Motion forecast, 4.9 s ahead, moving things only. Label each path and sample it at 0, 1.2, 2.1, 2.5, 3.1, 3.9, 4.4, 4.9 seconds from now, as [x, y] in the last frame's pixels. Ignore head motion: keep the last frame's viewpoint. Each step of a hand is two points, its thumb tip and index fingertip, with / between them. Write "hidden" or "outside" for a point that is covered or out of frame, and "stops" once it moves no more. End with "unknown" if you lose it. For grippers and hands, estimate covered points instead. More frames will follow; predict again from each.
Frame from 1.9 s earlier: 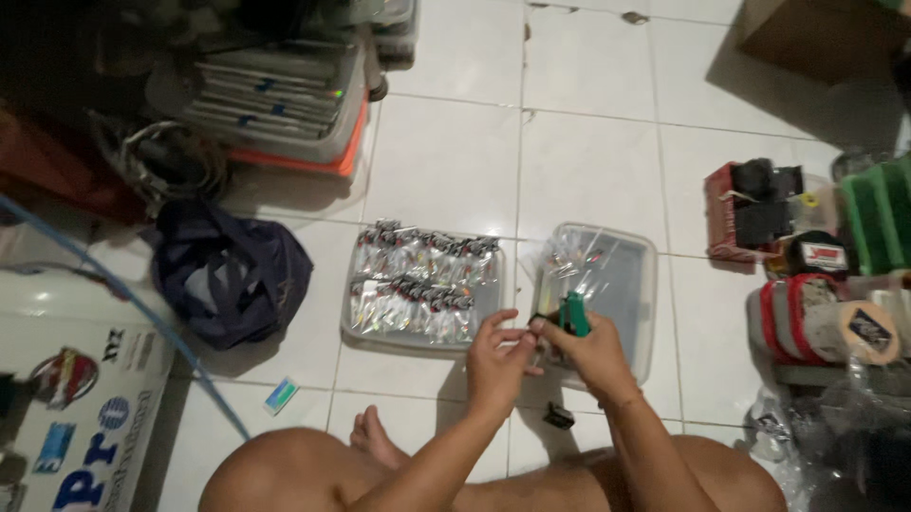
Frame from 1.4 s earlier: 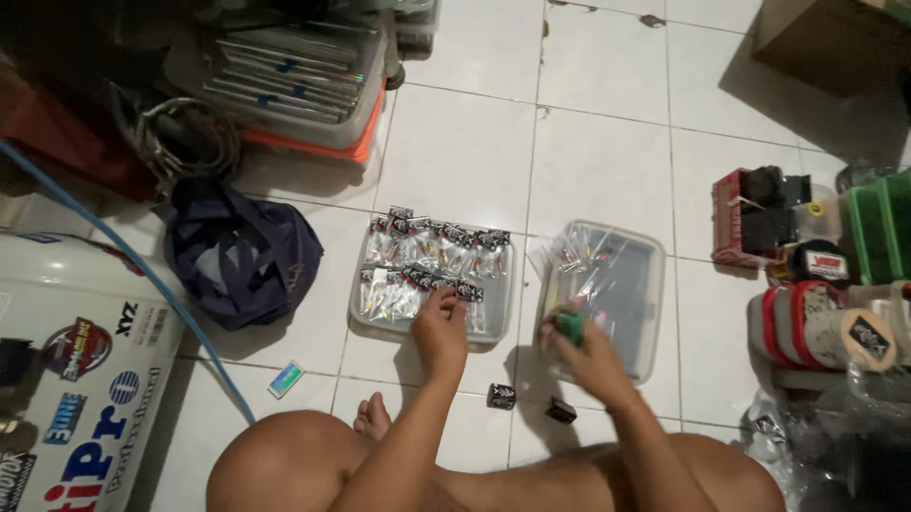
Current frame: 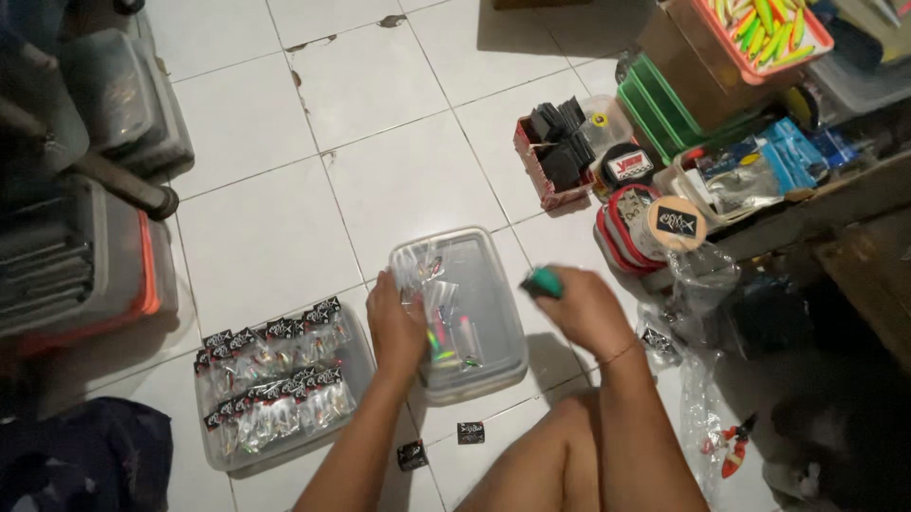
green stapler: [542, 283] [438, 330] [429, 349] [425, 344] [415, 351] [390, 339] [389, 347] [436, 329]
clear lure packet: [413, 292] [399, 392] [390, 399] [385, 394] [370, 399] [368, 402] [368, 411] [360, 394]
black header card: hidden [394, 349] [387, 371] [381, 365] [365, 370] [364, 374] [366, 383] [357, 369]
left hand: [419, 301]/[392, 274] [382, 379]/[388, 373] [387, 385]/[396, 378] [369, 380]/[383, 371] [353, 387]/[358, 375] [355, 389]/[361, 380] [357, 393]/[366, 384] [350, 389]/[355, 379]
right hand: [534, 304]/[535, 280] [400, 347]/[406, 340] [393, 370]/[398, 363] [390, 353]/[389, 353] [386, 356]/[387, 351] [381, 368]/[379, 333] [377, 374]/[376, 350] [415, 340]/[422, 326]

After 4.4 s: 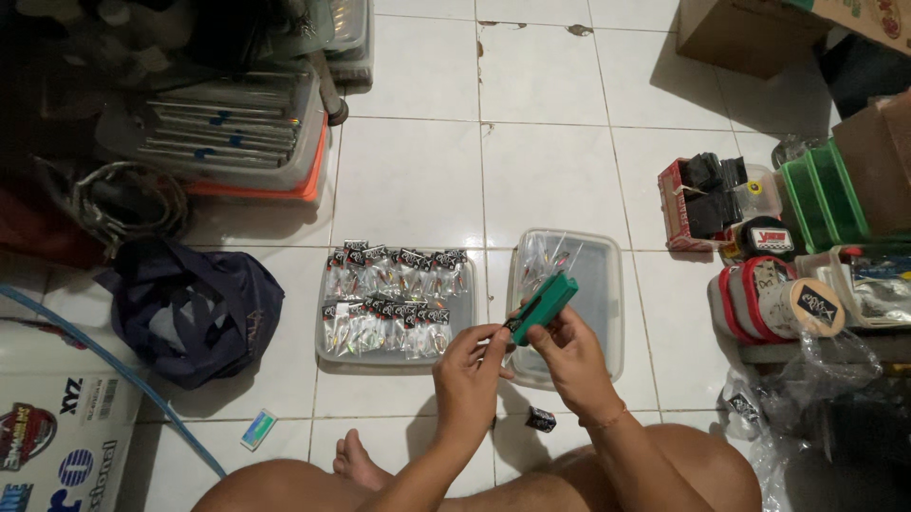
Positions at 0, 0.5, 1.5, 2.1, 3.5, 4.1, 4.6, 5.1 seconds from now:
green stapler: [544, 307] [580, 310] [476, 412] [549, 263] [597, 331] [583, 335] [575, 345] [579, 337]
clear lure packet: [504, 356] [496, 338] [429, 328] [439, 325] hidden hidden hidden hidden
black header card: [510, 330] [502, 315] [429, 308] hidden hidden hidden hidden hidden
black header card: hidden hidden hidden hidden [567, 328] [546, 332] [534, 347] [530, 342]
left hand: [502, 335]/[506, 332] [494, 329]/[492, 324] [420, 328]/[422, 322] [449, 325]/[444, 315] [516, 351]/[523, 355] [514, 353]/[519, 353] [529, 363]/[531, 361] [520, 349]/[525, 351]
right hand: [530, 325]/[523, 306] [559, 312]/[562, 303] [505, 410]/[495, 414] [530, 270]/[547, 264] [557, 331]/[565, 328] [547, 333]/[544, 329] [540, 351]/[539, 343] [544, 336]/[540, 333]

